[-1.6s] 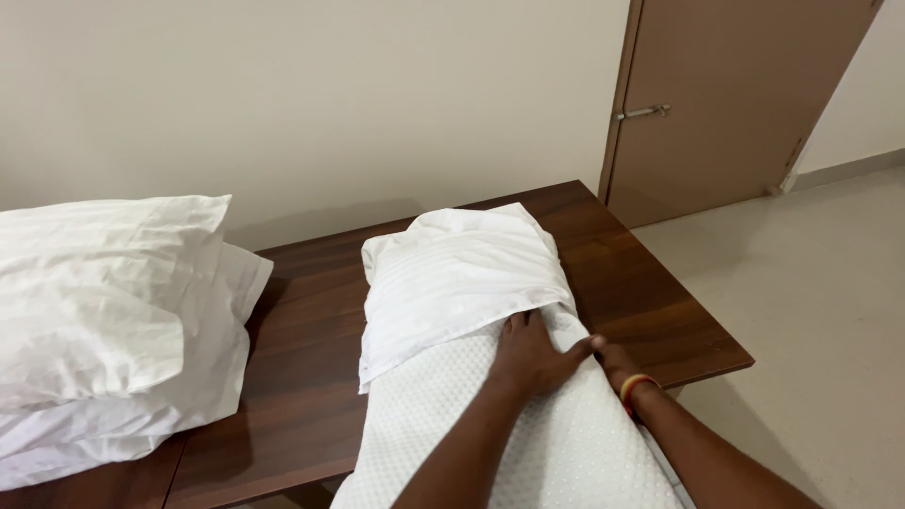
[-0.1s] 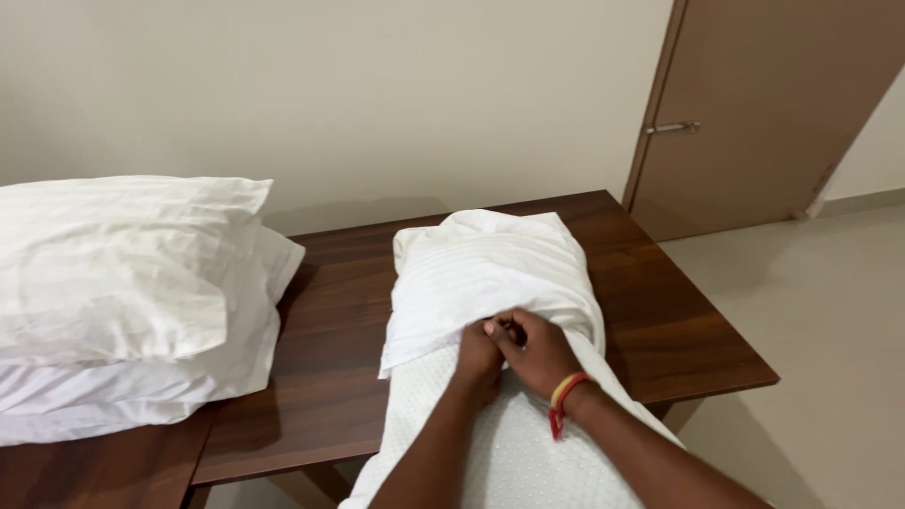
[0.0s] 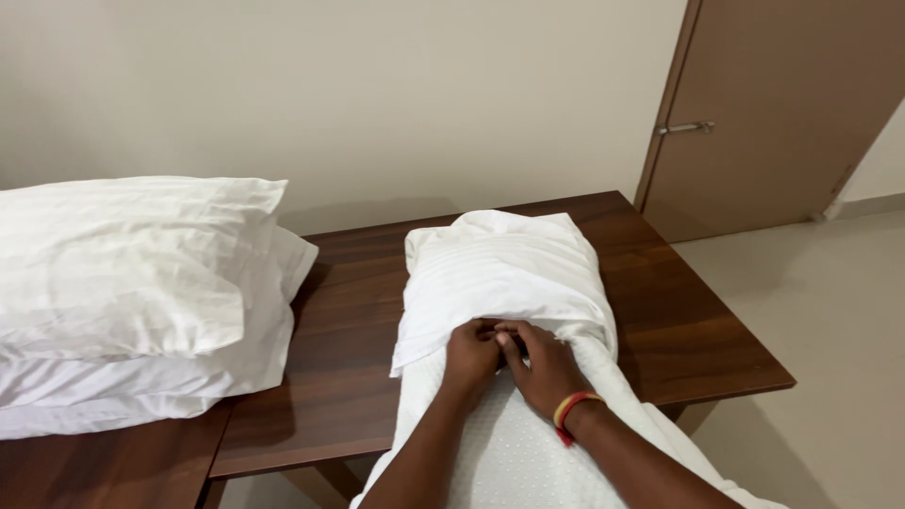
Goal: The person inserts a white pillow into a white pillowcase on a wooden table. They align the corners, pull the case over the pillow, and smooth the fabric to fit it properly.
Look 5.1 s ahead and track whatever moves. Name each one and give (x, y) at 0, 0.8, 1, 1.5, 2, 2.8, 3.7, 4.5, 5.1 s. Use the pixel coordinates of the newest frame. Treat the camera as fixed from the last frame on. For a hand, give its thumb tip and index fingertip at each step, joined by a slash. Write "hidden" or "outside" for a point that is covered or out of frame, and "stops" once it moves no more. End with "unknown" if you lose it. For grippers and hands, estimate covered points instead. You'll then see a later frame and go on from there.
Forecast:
white quilted pillow: (502, 424) (465, 412) (462, 409) (466, 406) (467, 409) (463, 424) (469, 433) (533, 423) (537, 369)
white pillowcase: (502, 276) (494, 281) (494, 281) (491, 280) (489, 282) (488, 288) (485, 295) (479, 298) (478, 283)
left hand: (502, 326)/(511, 324) (378, 378)/(370, 385) (375, 372)/(369, 381) (413, 352)/(418, 359) (400, 374)/(386, 384) (389, 422)/(383, 408) (391, 389)/(392, 379) (398, 374)/(401, 373) (390, 362)/(390, 350)
right hand: (496, 336)/(500, 333) (489, 371)/(492, 337) (488, 370)/(492, 340) (493, 372)/(498, 331) (488, 372)/(493, 337) (484, 377)/(494, 346) (486, 383)/(498, 353) (405, 437)/(417, 384) (434, 348)/(431, 334)

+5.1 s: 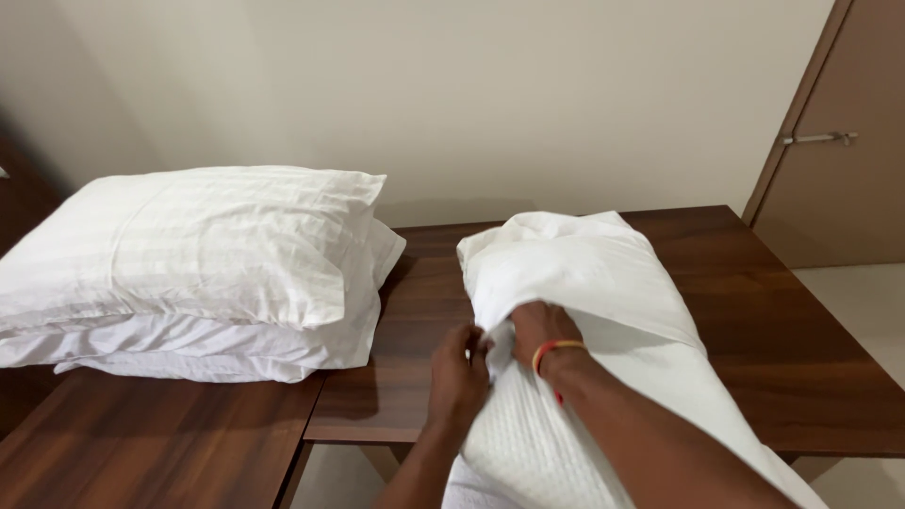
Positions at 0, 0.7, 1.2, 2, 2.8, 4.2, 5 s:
white quilted pillow: (629, 368) (628, 375) (640, 378) (605, 387) (621, 388) (544, 367) (557, 367)
white pillowcase: (573, 274) (556, 262) (561, 261) (556, 256) (560, 254) (552, 258) (550, 259)
left hand: (480, 343)/(480, 332) (489, 325)/(488, 321) (492, 334)/(495, 327) (589, 310)/(588, 290) (614, 314)/(600, 304) (625, 295)/(622, 292) (646, 308)/(650, 280)
right hand: (521, 335)/(517, 322) (493, 388)/(495, 328) (512, 351)/(529, 318) (634, 305)/(665, 297) (675, 307)/(680, 321) (670, 328)/(677, 332) (660, 322)/(652, 317)

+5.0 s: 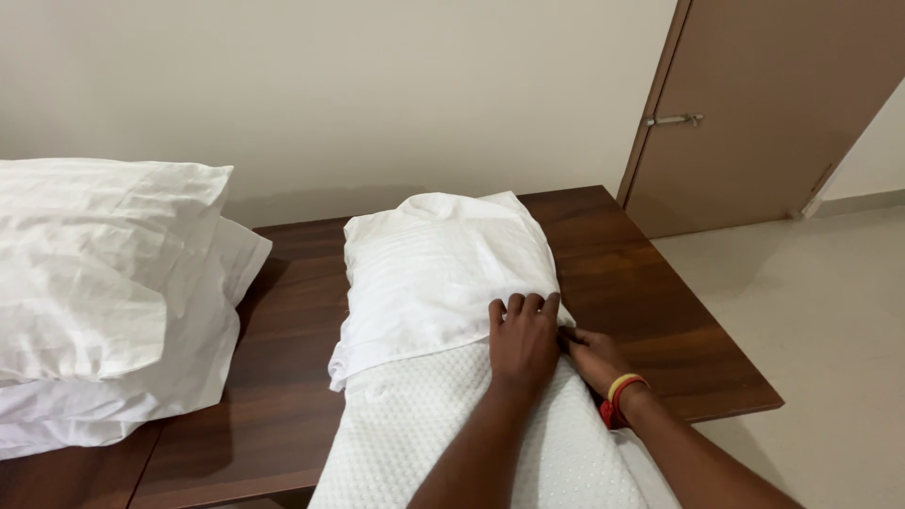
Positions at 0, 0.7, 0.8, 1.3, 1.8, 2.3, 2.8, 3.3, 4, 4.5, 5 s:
white quilted pillow: (455, 403) (434, 410) (442, 404) (438, 392) (427, 382) (426, 380) (488, 388) (496, 388) (463, 422) (515, 373) (513, 377)
white pillowcase: (447, 276) (437, 276) (449, 269) (445, 266) (448, 263) (441, 267) (478, 254) (482, 258) (471, 259) (479, 267) (476, 265)
left hand: (546, 328)/(549, 297) (573, 309)/(568, 306) (592, 311)/(586, 303) (543, 309)/(540, 264) (537, 299)/(535, 293) (539, 284)/(543, 267) (454, 276)/(430, 263) (411, 305)/(369, 315) (379, 342)/(383, 328) (369, 362)/(370, 363) (374, 363)/(369, 347)
right hand: (562, 337)/(555, 330) (556, 325)/(559, 328) (586, 298)/(562, 300) (564, 317)/(562, 329) (546, 303)/(546, 305) (542, 301)/(536, 302) (549, 299)/(563, 292) (550, 299)/(565, 292) (397, 360)/(425, 316) (381, 380)/(394, 356) (381, 384)/(379, 336)

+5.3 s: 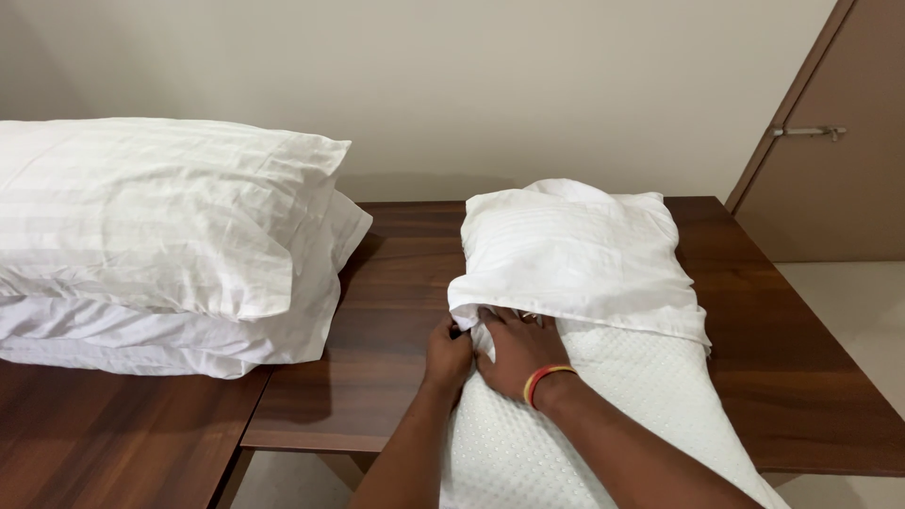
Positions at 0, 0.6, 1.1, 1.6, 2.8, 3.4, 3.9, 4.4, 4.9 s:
white quilted pillow: (615, 375) (618, 375) (619, 380) (637, 375) (608, 394) (607, 404) (627, 416) (618, 415) (535, 379)
white pillowcase: (573, 257) (587, 262) (570, 262) (571, 262) (572, 259) (569, 263) (562, 264) (560, 260) (550, 262)
left hand: (472, 332)/(476, 320) (467, 370)/(472, 365) (472, 345)/(481, 324) (491, 351)/(486, 315) (576, 322)/(583, 306) (579, 342)/(579, 334) (623, 339)/(631, 335) (628, 339)/(634, 327) (696, 324)/(697, 308)
right hand: (481, 359)/(488, 311) (499, 346)/(507, 332) (487, 360)/(505, 328) (500, 355)/(503, 330) (626, 315)/(652, 303) (644, 309)/(667, 311) (649, 328)/(666, 330) (645, 332)/(668, 320) (675, 315)/(667, 310)

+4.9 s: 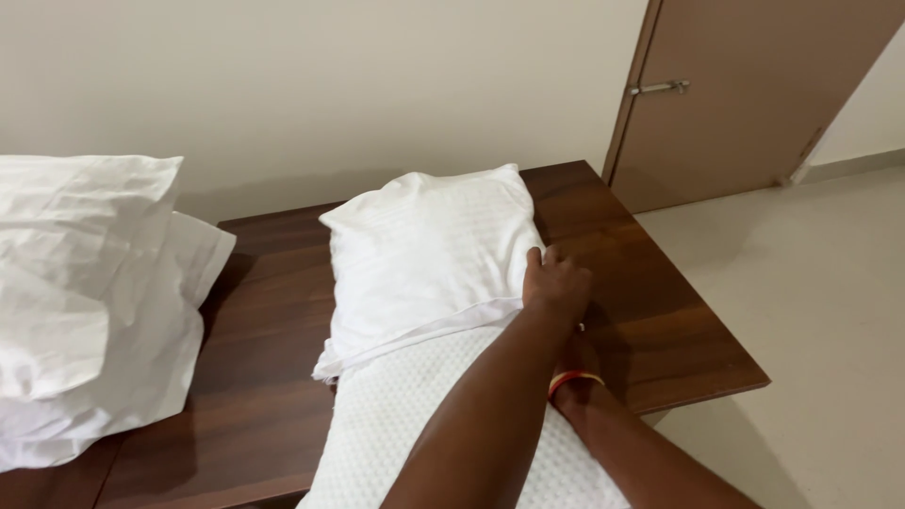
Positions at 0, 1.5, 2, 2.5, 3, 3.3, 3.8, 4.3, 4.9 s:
white quilted pillow: (431, 389) (413, 393) (485, 409) (479, 400) (483, 379) (484, 384) (474, 379) (478, 397) (501, 388)
white pillowcase: (431, 262) (431, 258) (427, 260) (437, 260) (432, 252) (432, 253) (430, 248) (449, 248) (450, 250)
left hand: (578, 302)/(578, 284) (519, 315)/(517, 312) (451, 323)/(466, 306) (321, 355)/(328, 367) (346, 384)/(345, 381) (352, 374)/(348, 373) (338, 362)/(343, 341) (439, 360)/(399, 301) (460, 336)/(395, 294)
right hand: (557, 296)/(553, 290) (532, 312)/(547, 312) (529, 327)/(547, 315) (334, 399)/(346, 361) (365, 352)/(366, 349) (350, 369)/(354, 350) (333, 316)/(342, 319) (587, 296)/(601, 260) (558, 309)/(558, 296)

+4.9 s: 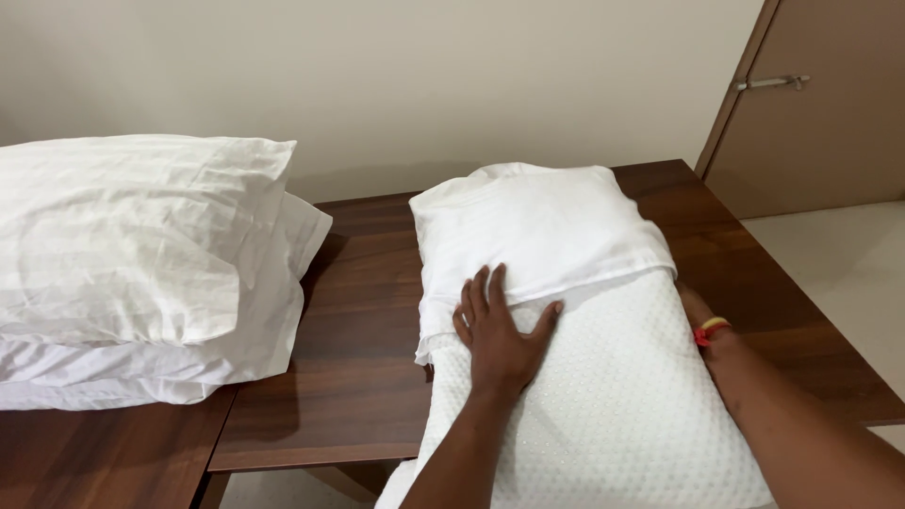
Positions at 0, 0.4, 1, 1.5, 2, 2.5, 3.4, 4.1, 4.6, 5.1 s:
white quilted pillow: (587, 368) (576, 367) (562, 364) (563, 369) (581, 367) (496, 373) (488, 380) (506, 377) (504, 375) (496, 376)
white pillowcase: (534, 238) (535, 239) (534, 238) (532, 241) (535, 240) (511, 248) (512, 252) (520, 255) (516, 256) (512, 256)
left hand: (561, 309)/(498, 268) (506, 317)/(455, 290) (423, 325)/(447, 322) (446, 343)/(450, 342) (493, 306)/(462, 273) (604, 293)/(577, 267) (606, 302)/(603, 269) (625, 313)/(623, 265) (602, 306)/(589, 280) (591, 296)/(585, 290)
right hand: (643, 300)/(640, 289) (636, 309)/(635, 294) (649, 353)/(650, 330) (659, 357)/(662, 329) (660, 362)/(668, 331) (619, 332)/(635, 301) (614, 313)/(618, 297) (644, 322)/(657, 299) (625, 338)/(631, 329) (624, 341)/(629, 342)

